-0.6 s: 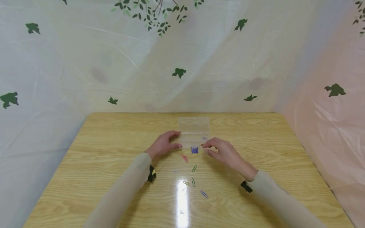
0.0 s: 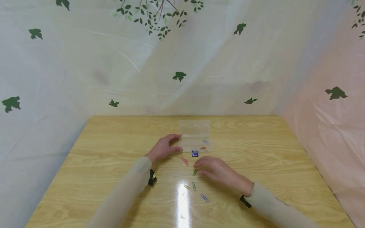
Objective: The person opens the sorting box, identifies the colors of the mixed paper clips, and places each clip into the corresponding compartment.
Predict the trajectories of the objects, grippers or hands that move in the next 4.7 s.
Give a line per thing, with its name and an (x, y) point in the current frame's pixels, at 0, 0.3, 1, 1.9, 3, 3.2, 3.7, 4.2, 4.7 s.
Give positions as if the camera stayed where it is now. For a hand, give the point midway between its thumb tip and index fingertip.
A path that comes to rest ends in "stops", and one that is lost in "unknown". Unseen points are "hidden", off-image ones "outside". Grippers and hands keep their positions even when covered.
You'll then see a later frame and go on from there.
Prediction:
green paper clip: (195, 172) (195, 172) (195, 173) hidden (195, 152) (196, 149) (198, 141) (199, 138) (199, 136)
right hand: (197, 170) (193, 172) (195, 173) (195, 169) (199, 154) (199, 150) (200, 143) (201, 139) (201, 137)

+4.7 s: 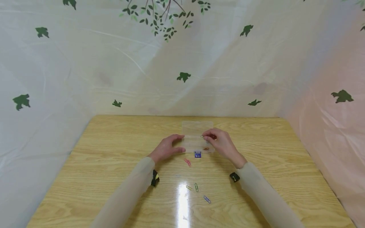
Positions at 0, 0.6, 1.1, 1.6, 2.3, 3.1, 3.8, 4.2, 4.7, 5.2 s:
blue paper clip: (207, 199) (207, 199) (207, 199) (207, 199) (207, 199) (207, 199) (207, 199) (207, 199) (207, 199) (212, 191)
right hand: (204, 137) (203, 138) (202, 138) (202, 139) (202, 139) (206, 148) (204, 170) (204, 183) (207, 196) (212, 192)

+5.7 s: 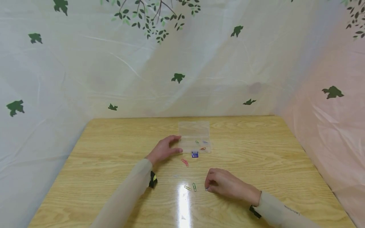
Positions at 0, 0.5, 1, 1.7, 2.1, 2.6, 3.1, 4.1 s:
blue paper clip: (206, 189) (205, 187) (205, 175) (205, 165) (205, 154) (206, 143) (205, 137) (205, 137)
right hand: (207, 189) (206, 186) (206, 175) (206, 165) (208, 156) (209, 144) (207, 138) (207, 136)

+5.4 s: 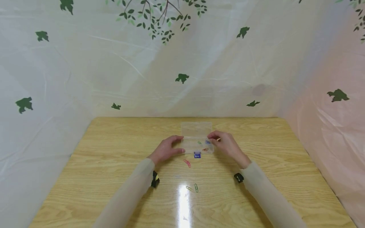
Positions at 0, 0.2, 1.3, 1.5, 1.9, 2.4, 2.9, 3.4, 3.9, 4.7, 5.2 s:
green paper clip: (196, 188) (196, 188) (196, 188) (196, 188) (196, 188) (196, 188) (196, 188) (199, 190) (197, 190) (199, 176) (199, 172)
right hand: (209, 139) (208, 140) (198, 163) (197, 167) (195, 174) (195, 187) (197, 191) (198, 189) (199, 189) (200, 176) (201, 170)

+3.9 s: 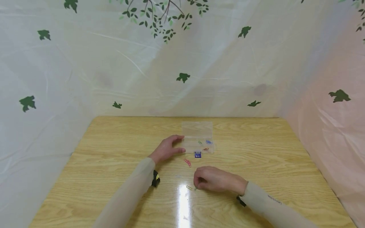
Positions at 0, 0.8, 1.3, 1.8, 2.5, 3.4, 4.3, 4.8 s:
green paper clip: (196, 188) (198, 174) (198, 170) (200, 156) (203, 142) (203, 136) (203, 140) (201, 141)
right hand: (198, 187) (200, 174) (200, 168) (202, 157) (205, 143) (206, 136) (205, 139) (203, 142)

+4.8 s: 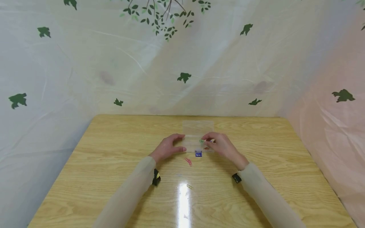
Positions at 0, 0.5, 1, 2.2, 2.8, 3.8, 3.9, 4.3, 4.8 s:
pink paper clip: (190, 163) (190, 163) (190, 163) (191, 165) (193, 167) (194, 169) (194, 168) (197, 160) (197, 152)
right hand: (204, 141) (197, 154) (191, 164) (191, 167) (193, 168) (195, 169) (195, 167) (198, 161) (198, 153)

